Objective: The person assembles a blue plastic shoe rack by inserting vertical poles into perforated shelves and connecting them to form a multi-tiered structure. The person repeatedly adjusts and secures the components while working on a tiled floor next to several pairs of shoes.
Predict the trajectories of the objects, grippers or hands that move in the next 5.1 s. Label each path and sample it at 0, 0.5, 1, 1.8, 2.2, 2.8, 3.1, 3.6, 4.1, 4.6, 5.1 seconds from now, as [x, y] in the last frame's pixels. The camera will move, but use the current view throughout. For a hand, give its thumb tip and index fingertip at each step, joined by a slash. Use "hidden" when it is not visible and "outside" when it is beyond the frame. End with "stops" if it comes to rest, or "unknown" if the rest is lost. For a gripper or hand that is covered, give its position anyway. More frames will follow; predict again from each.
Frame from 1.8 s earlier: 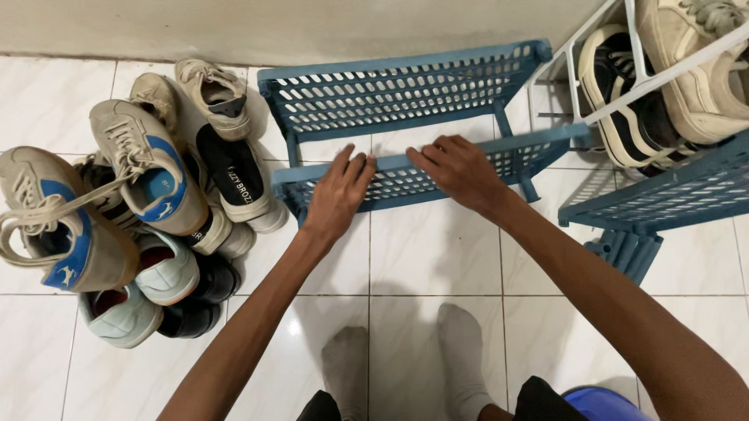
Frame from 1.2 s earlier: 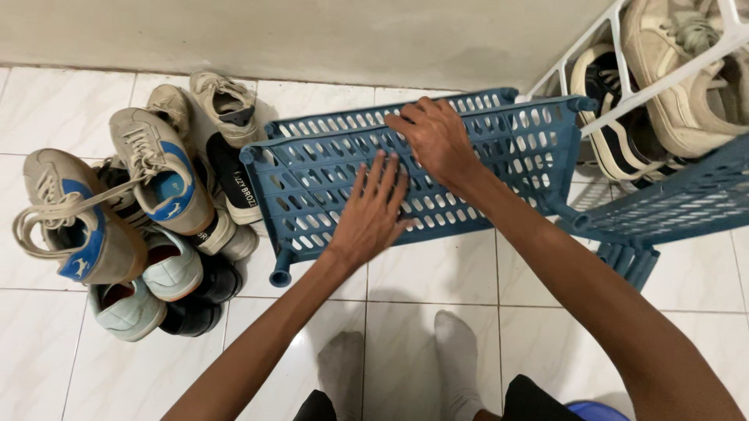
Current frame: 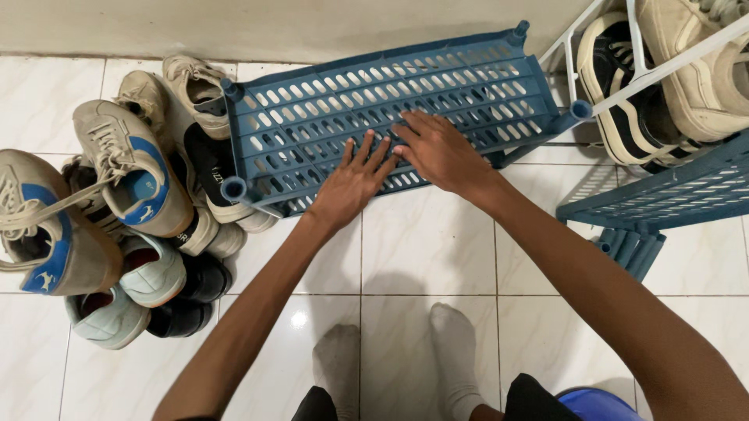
blue two-tier plastic shoe rack: [392, 126] [393, 144] [400, 158] [406, 169] [409, 173] [430, 202] [418, 199] [408, 191] [387, 177] [392, 178] [394, 180]
short blue plastic end cap: [234, 188] [200, 108] [194, 75] [232, 82] [238, 89] [269, 127] [261, 117] [268, 117] [268, 112] stops
left hand: [374, 178]/[392, 152] [359, 148]/[378, 122] [360, 116]/[375, 83] [365, 119]/[376, 94] [361, 125]/[377, 100] [387, 147]/[387, 138] [309, 143]/[308, 127] [271, 157]/[260, 134] [269, 146]/[258, 137] [269, 149]/[254, 129] [269, 150]/[255, 129]
right hand: [396, 152]/[396, 127] [419, 141]/[409, 126] [416, 124]/[404, 93] [408, 126]/[401, 106] [411, 129]/[401, 108] [389, 161]/[408, 152] [352, 132]/[359, 134] [259, 116]/[268, 101] [249, 110]/[264, 117] [262, 114]/[268, 113] [258, 116]/[283, 121]

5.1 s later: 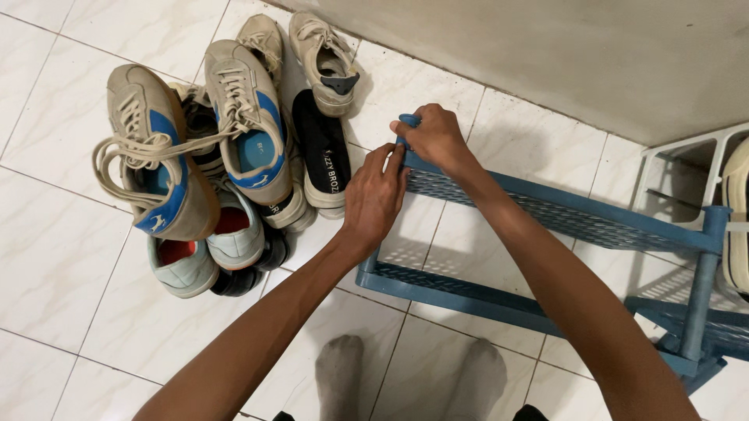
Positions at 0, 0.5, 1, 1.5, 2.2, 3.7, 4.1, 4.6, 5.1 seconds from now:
short blue plastic end cap: [407, 124] [407, 123] [407, 121] [406, 122] [408, 121] [409, 120] [406, 119] [416, 107] [496, 139]
left hand: [406, 172]/[400, 146] [405, 172]/[400, 145] [405, 171]/[399, 145] [405, 171]/[397, 143] [406, 172]/[396, 146] [404, 172]/[397, 146] [403, 173]/[397, 145] [403, 183]/[405, 145] [462, 160]/[481, 128]
right hand: [394, 125]/[414, 136] [394, 130]/[410, 131] [395, 132]/[404, 127] [391, 131]/[414, 123] [394, 128]/[405, 123] [395, 126]/[411, 128] [388, 126]/[416, 119] [402, 117]/[421, 102] [476, 147]/[493, 137]

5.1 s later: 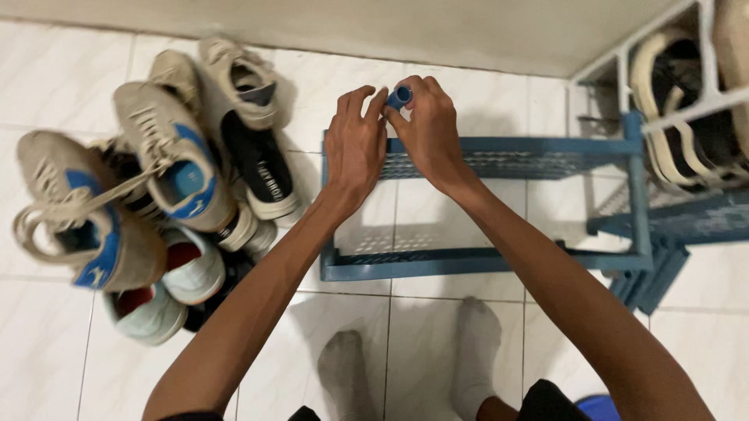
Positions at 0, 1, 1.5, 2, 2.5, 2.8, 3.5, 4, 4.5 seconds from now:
short blue plastic end cap: [400, 97] [717, 238] outside [671, 298] [673, 290] [686, 296] hidden hidden hidden
left hand: [378, 125]/[384, 91] [668, 249]/[697, 226] [696, 306]/[738, 278] [605, 295]/[644, 275] [600, 299]/[642, 276] [610, 302]/[652, 280] [670, 270]/[718, 246] [587, 195]/[610, 156] [572, 176]/[607, 139]
right hand: [386, 109]/[397, 95] [696, 236]/[738, 216] outside [671, 308]/[683, 301] [665, 297]/[681, 287] [672, 296]/[697, 290] [744, 262]/outside [633, 188]/[652, 181] [627, 161]/[642, 157]

